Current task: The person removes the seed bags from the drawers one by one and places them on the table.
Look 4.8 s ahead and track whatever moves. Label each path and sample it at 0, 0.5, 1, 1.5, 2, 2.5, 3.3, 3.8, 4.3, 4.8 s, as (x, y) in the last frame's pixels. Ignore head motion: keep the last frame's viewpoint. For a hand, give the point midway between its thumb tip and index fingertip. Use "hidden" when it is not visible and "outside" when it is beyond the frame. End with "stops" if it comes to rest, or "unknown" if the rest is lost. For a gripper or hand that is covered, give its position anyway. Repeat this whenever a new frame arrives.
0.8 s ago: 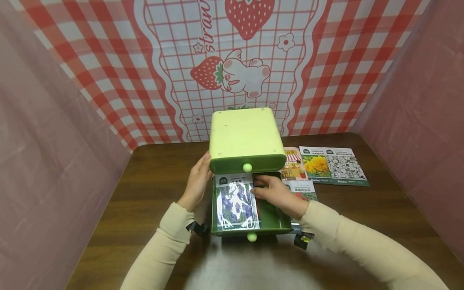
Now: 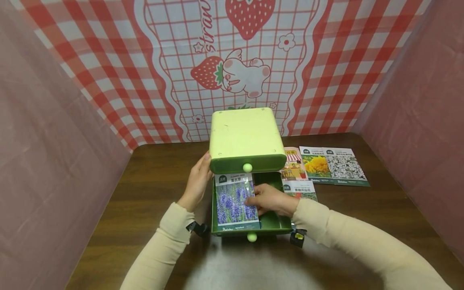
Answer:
purple lavender seed bag: (237, 202) (238, 202) (245, 198) (257, 200) (278, 207) (310, 206) (334, 190) (332, 196) (332, 201) (332, 206)
right hand: (253, 203) (256, 200) (265, 194) (277, 198) (291, 203) (323, 203) (342, 191) (344, 194) (343, 201) (346, 209)

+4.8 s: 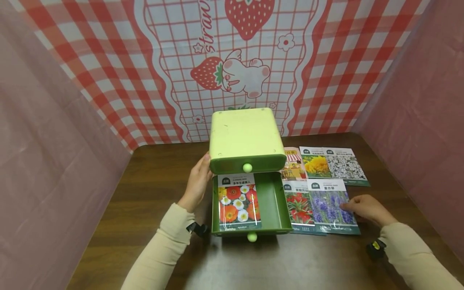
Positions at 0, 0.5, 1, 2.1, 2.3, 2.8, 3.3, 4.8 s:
right hand: (347, 209) (348, 209) (349, 208) (333, 175) (317, 174) (273, 186) (254, 193) (250, 199)

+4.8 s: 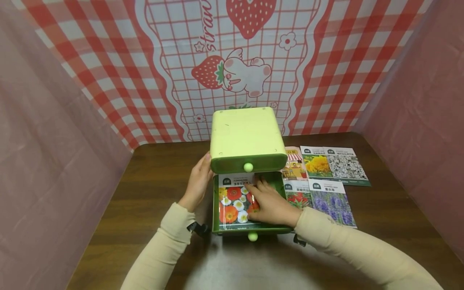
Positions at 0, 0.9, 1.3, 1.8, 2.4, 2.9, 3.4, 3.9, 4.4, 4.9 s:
red and white poppy seed bag: (239, 202) (239, 202) (238, 202) (237, 201) (237, 201) (238, 200) (238, 200) (241, 199) (252, 198) (273, 208)
right hand: (250, 199) (250, 191) (251, 188) (253, 181) (258, 179) (257, 187) (251, 202) (253, 197) (264, 194) (285, 199)

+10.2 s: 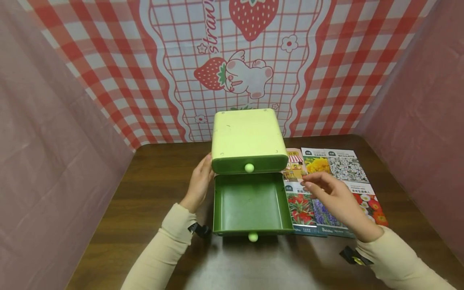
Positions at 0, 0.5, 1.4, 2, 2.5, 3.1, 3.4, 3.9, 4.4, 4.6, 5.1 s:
green drawer with round knob: (252, 206) (252, 206) (252, 206) (252, 206) (252, 206) (253, 202) (252, 196) (250, 188) (249, 181) stops
right hand: (307, 182) (269, 211) (248, 253) (254, 249) (255, 238) (256, 228) (254, 218) (252, 200) (250, 185) stops

